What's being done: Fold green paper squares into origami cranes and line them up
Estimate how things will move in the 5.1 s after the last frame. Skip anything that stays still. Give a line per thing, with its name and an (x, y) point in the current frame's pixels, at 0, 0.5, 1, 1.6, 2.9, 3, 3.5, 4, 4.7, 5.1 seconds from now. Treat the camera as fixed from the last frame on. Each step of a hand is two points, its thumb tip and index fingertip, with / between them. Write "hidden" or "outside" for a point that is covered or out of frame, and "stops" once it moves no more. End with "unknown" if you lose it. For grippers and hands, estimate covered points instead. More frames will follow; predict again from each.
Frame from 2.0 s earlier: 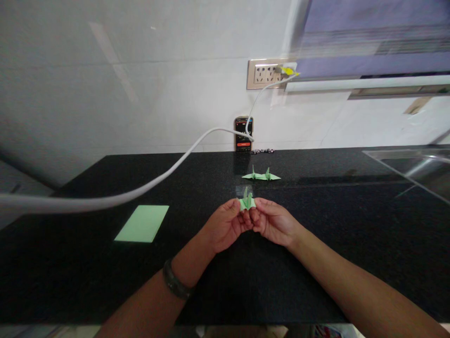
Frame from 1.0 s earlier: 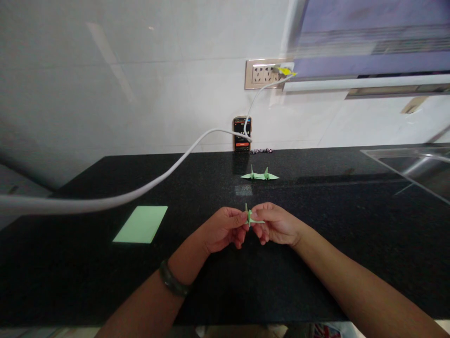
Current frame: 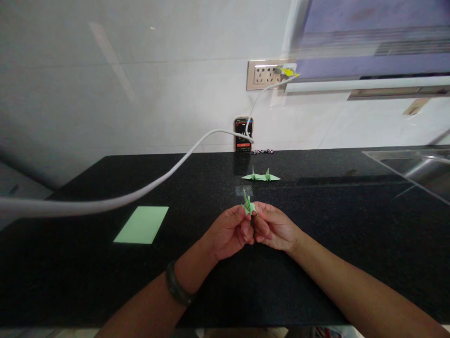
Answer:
green paper crane: (248, 206) (249, 206) (250, 208) (251, 210) (255, 220) (253, 215) (252, 215) (253, 218) (250, 209) (250, 208)
left hand: (245, 209)/(249, 218) (245, 209)/(248, 220) (245, 211)/(248, 222) (245, 210)/(248, 226) (245, 215)/(250, 231) (244, 211)/(248, 228) (251, 216)/(250, 226) (250, 215)/(250, 224) (247, 212)/(250, 217) (246, 211)/(250, 219)
right hand: (256, 208)/(252, 216) (255, 209)/(253, 217) (257, 209)/(255, 218) (258, 211)/(253, 220) (262, 217)/(255, 225) (260, 214)/(255, 222) (255, 217)/(256, 227) (255, 214)/(257, 227) (255, 208)/(254, 219) (255, 208)/(255, 220)

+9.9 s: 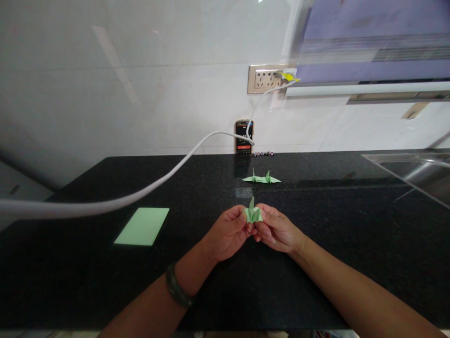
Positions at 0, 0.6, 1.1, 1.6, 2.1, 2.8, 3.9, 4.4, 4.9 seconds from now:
green paper crane: (253, 214) (255, 214) (253, 210) (253, 211) (250, 214) (250, 204) (252, 208) (247, 207) (246, 208)
left hand: (248, 215)/(249, 221) (248, 214)/(249, 223) (239, 209)/(242, 221) (239, 209)/(237, 221) (244, 207)/(249, 218) (240, 206)/(242, 217) (234, 204)/(240, 221) (237, 201)/(241, 208) (237, 203)/(244, 211)
right hand: (260, 210)/(258, 220) (261, 211)/(258, 220) (263, 208)/(261, 217) (262, 209)/(260, 216) (258, 208)/(262, 219) (262, 208)/(258, 213) (265, 206)/(267, 215) (259, 205)/(262, 213) (258, 210)/(257, 219)

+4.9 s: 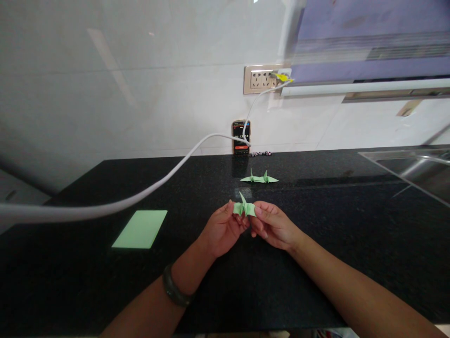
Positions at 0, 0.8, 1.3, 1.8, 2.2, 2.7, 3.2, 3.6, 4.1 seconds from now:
green paper crane: (244, 207) (245, 207) (246, 206) (249, 199) (255, 194) (243, 201) stops
left hand: (234, 203)/(242, 211) (236, 203)/(243, 213) (237, 203)/(242, 212) (234, 203)/(238, 212) (222, 197)/(237, 216) (230, 201)/(230, 210) (231, 202)/(234, 206) stops
right hand: (256, 209)/(255, 218) (256, 208)/(253, 216) (257, 207)/(255, 214) (258, 202)/(261, 211) (262, 199)/(262, 206) (253, 203)/(255, 214) (253, 206)/(258, 214) stops

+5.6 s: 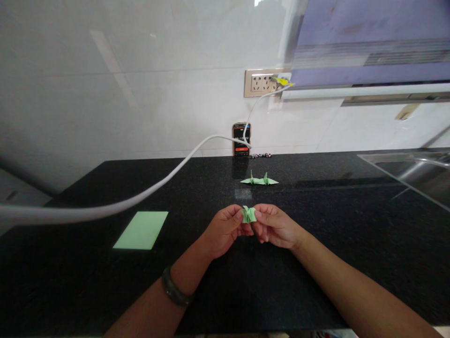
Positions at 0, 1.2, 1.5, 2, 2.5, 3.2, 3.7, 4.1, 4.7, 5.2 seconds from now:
green paper crane: (248, 215) (253, 219) (253, 220) (252, 206) (243, 209) (234, 197) (242, 228) (250, 206) (288, 176) (286, 178)
left hand: (243, 212)/(246, 218) (244, 217)/(246, 224) (244, 218)/(247, 225) (235, 208)/(237, 216) (232, 202)/(237, 212) (230, 202)/(226, 215) (237, 214)/(232, 224) (227, 201)/(232, 212) stops
right hand: (255, 213)/(254, 221) (260, 214)/(257, 219) (260, 214)/(257, 220) (261, 205)/(262, 215) (254, 206)/(254, 215) (269, 191)/(264, 200) (253, 223)/(247, 214) (259, 201)/(260, 203) (293, 172)/(294, 176) (291, 174)/(294, 177)

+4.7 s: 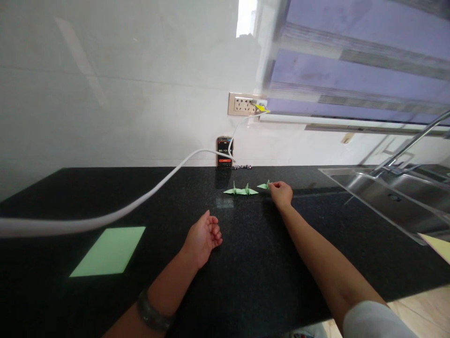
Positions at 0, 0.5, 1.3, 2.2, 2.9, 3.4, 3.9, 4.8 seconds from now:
green paper crane: (247, 192) (247, 192) (247, 192) (252, 181) (250, 187) stops
right hand: (271, 183)/(272, 186) (269, 185)/(271, 188) (258, 181)/(257, 180) (258, 177)/(256, 176) (253, 185)/(253, 184) (244, 183)/(240, 180) (239, 182)/(232, 182) (238, 178)/(239, 175)

